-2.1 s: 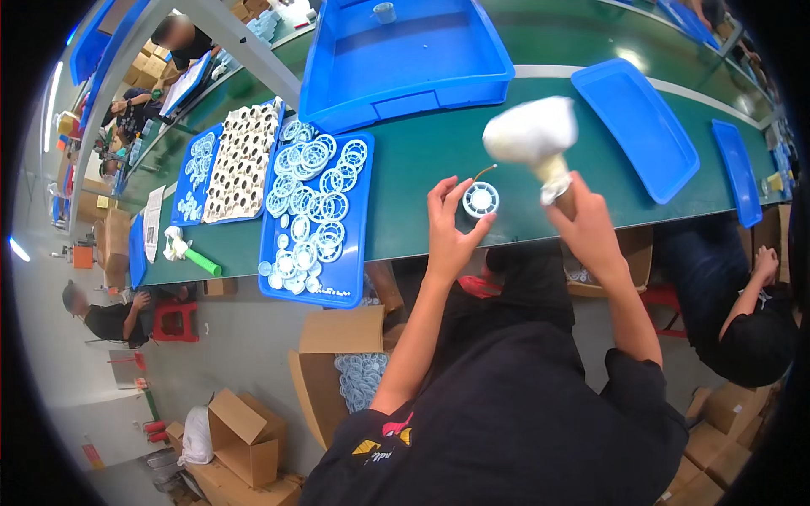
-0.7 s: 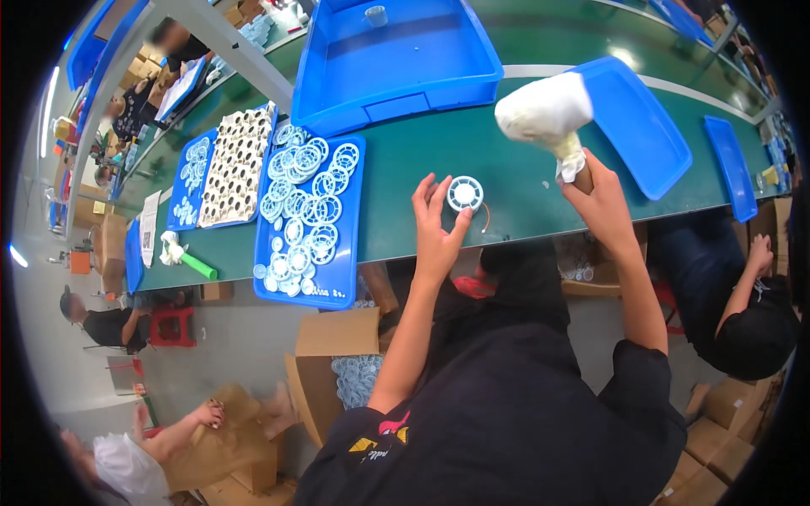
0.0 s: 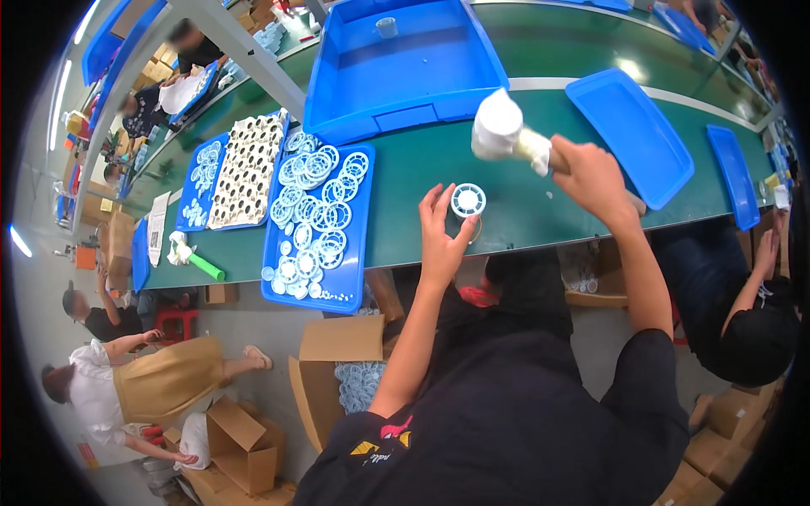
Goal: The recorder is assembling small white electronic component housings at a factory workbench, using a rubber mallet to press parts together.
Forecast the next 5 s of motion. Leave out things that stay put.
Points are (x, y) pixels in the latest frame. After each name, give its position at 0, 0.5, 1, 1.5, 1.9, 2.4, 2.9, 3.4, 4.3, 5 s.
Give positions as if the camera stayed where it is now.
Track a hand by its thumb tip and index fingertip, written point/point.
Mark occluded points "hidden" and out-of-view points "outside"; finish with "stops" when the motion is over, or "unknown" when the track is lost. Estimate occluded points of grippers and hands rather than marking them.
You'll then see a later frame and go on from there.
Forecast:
white-headed mallet with wooden handle: (537, 151) (506, 162) (510, 156) (531, 157) stops
pale blue cylindrical housing with wire: (468, 202) (467, 200) (464, 200) (461, 200) (623, 157) (655, 173) stops
pale blue cylindrical housing with wire: (386, 28) (386, 28) (386, 28) (386, 28) (386, 28) (386, 28) (386, 28) (408, 51) (425, 201) (437, 209)
left hand: (474, 218)/(453, 187) (473, 218)/(445, 186) (432, 205)/(434, 197) (408, 207)/(425, 239) (447, 313)/(427, 293) (421, 244)/(399, 247) (372, 238)/(357, 243) (355, 232)/(338, 238) (448, 245)/(409, 221) (456, 217)/(422, 192)
right hand: (557, 172)/(560, 154) (528, 176)/(523, 159) (525, 178)/(528, 162) (467, 223)/(462, 188) (623, 160)/(644, 145) (649, 155)/(674, 147) (402, 58)/(391, 35) (410, 49)/(394, 36) (436, 206)/(412, 193) (459, 196)/(450, 189)

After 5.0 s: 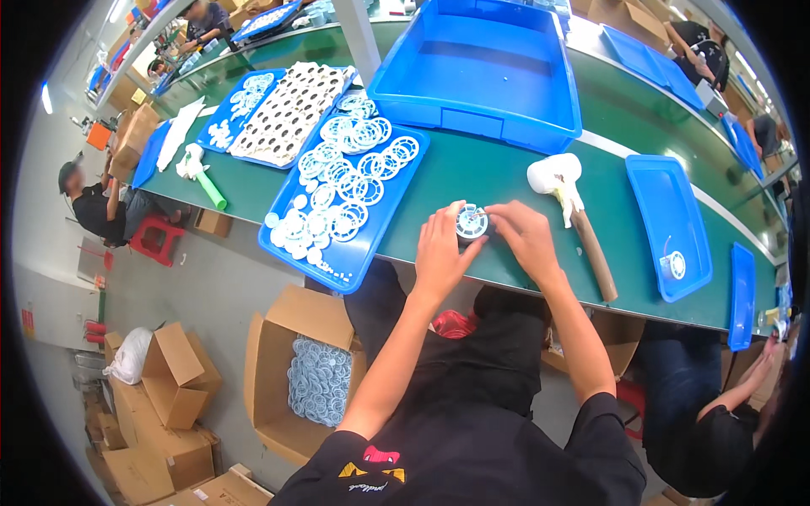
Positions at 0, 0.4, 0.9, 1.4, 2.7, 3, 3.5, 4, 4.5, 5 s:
pale blue slotted ring cover: hidden hidden hidden hidden hidden hidden hidden (443, 142) (544, 233) (546, 240)
right hand: (497, 220)/(490, 210) (482, 206)/(480, 201) (356, 235)/(348, 228) (319, 263)/(317, 255) (421, 185)/(413, 166) (393, 171)/(385, 165) (388, 171)/(380, 165) (433, 144)/(440, 141) (542, 252)/(548, 255) (535, 251)/(546, 241)

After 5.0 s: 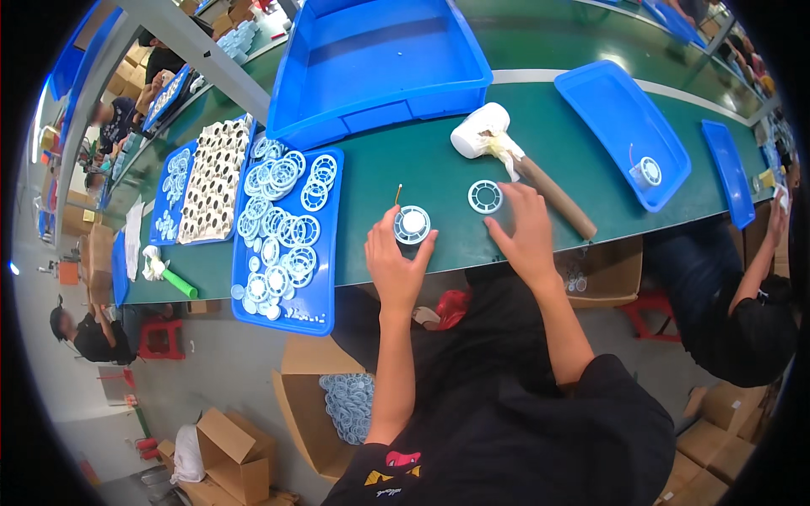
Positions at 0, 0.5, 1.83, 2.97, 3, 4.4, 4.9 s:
right hand: (493, 217)/(501, 203) (482, 224)/(503, 220) (485, 234)/(487, 214) (477, 222)/(492, 208) stops

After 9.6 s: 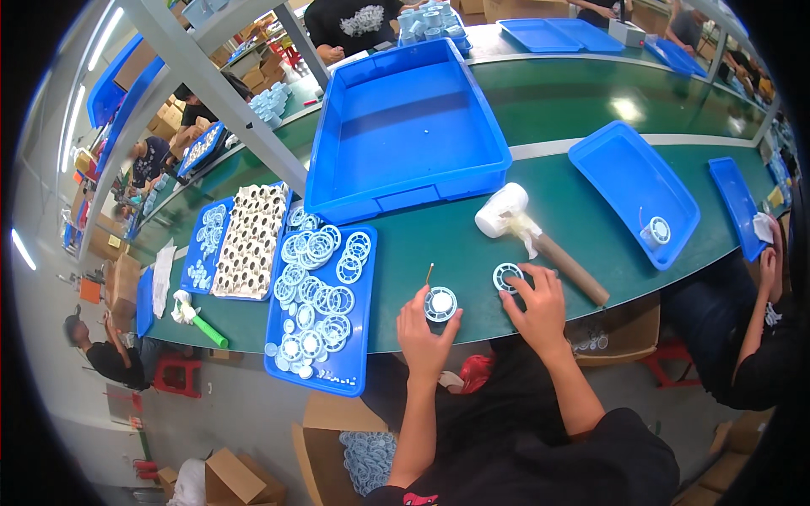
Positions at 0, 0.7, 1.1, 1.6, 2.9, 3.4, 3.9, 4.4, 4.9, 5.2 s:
pale blue cylindrical housing with wire: hidden (439, 306) (438, 306) (438, 305) (436, 305) (436, 305) (436, 308) (452, 285) stops
pale blue slotted ring cover: (508, 278) (508, 278) (508, 278) (508, 278) (508, 278) (508, 278) (508, 278) (514, 276) (464, 286) (460, 283)
small white round disc: hidden (441, 301) (439, 301) (441, 301) (439, 302) (439, 301) (438, 302) (455, 279) stops
right hand: (507, 295)/(512, 281) (506, 294)/(513, 281) (505, 296)/(512, 282) (505, 295)/(512, 282) (505, 297)/(513, 278) (505, 296)/(514, 276) (508, 296)/(518, 276) (509, 290)/(526, 263) (458, 305)/(472, 265) (452, 301)/(467, 264)

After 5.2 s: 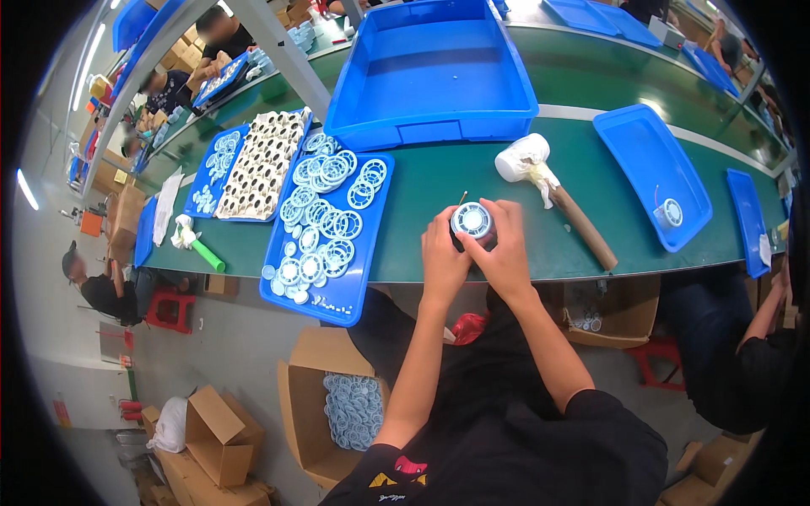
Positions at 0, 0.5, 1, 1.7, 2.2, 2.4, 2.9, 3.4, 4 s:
white-headed mallet with wooden handle: (553, 190) (553, 190) (553, 190) (553, 190) (556, 186) (559, 187) (553, 210) (534, 216) (547, 205)
left hand: (482, 237)/(457, 209) (485, 236)/(458, 209) (489, 235)/(457, 204) (491, 226)/(460, 200) (496, 228)/(467, 202) (498, 229)/(470, 202) (495, 227)/(470, 198) (494, 231)/(468, 202) (496, 236)/(469, 201)
right hand: (462, 238)/(483, 203) (460, 239)/(478, 205) (463, 238)/(477, 206) (480, 225)/(487, 197) (534, 177)/(556, 153) (531, 184)/(553, 153) (545, 192)/(544, 194) (536, 197)/(532, 202) (556, 182)/(541, 187)

